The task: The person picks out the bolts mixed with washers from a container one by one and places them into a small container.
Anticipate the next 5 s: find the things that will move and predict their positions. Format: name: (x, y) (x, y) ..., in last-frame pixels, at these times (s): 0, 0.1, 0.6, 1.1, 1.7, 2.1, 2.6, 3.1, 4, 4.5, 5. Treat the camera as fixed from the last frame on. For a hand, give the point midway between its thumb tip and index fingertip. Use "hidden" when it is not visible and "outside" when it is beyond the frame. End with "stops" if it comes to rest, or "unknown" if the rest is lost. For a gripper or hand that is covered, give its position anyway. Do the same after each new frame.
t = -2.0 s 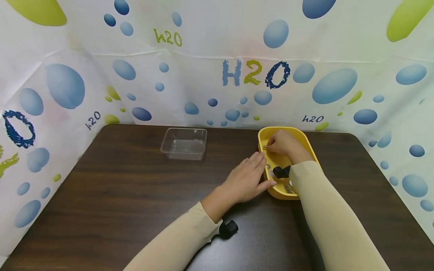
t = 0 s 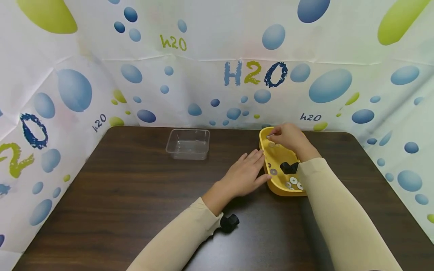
small silver bolt: (271, 135) (269, 134) (248, 121) (216, 127) (195, 142) (191, 146) (189, 151) (187, 155) (179, 144) stops
left hand: (263, 165) (259, 162) (218, 145) (180, 143) unknown
right hand: (264, 138) (263, 135) (243, 123) (210, 128) (188, 145) (184, 148) (184, 152) (186, 153) (185, 151) (191, 143) (218, 131)

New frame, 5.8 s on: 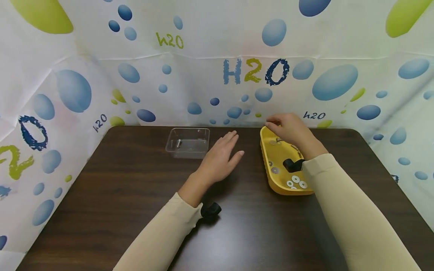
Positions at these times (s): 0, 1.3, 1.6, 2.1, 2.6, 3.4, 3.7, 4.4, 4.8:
left hand: (235, 144) (265, 163) unknown
right hand: (261, 124) (261, 150) (261, 152) (261, 153) (261, 156) (259, 156) (262, 155) stops

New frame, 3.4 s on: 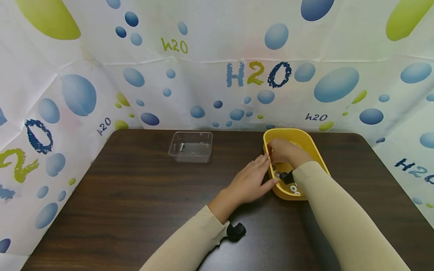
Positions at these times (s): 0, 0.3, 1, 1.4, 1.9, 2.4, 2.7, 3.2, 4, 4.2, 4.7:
small silver bolt: hidden hidden (270, 157) (270, 155) (272, 149) (274, 140) (262, 134) (236, 135) (202, 146) (198, 148) (194, 149)
right hand: (263, 158) (265, 157) (266, 157) (268, 156) (269, 151) (271, 143) (261, 138) (233, 137) (199, 148) (196, 150) (192, 150)

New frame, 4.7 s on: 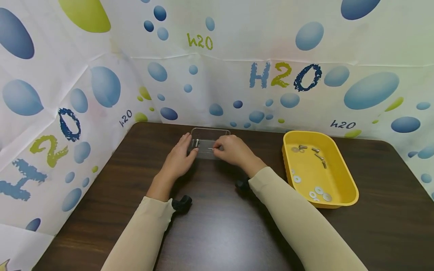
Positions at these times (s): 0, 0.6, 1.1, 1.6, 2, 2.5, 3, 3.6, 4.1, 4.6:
small silver bolt: (211, 148) (208, 147) hidden hidden hidden hidden hidden (224, 148) stops
right hand: (209, 149) (205, 149) (207, 152) (208, 154) (208, 154) (208, 153) (206, 151) (217, 140) (249, 134) (287, 130)

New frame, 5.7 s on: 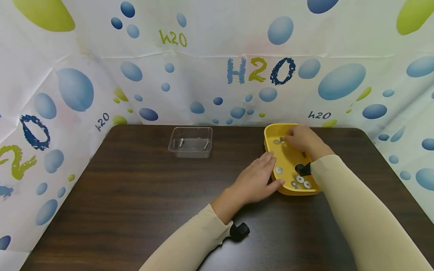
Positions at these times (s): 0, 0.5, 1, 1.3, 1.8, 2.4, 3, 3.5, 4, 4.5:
right hand: (281, 139) (275, 141) (276, 144) (278, 146) stops

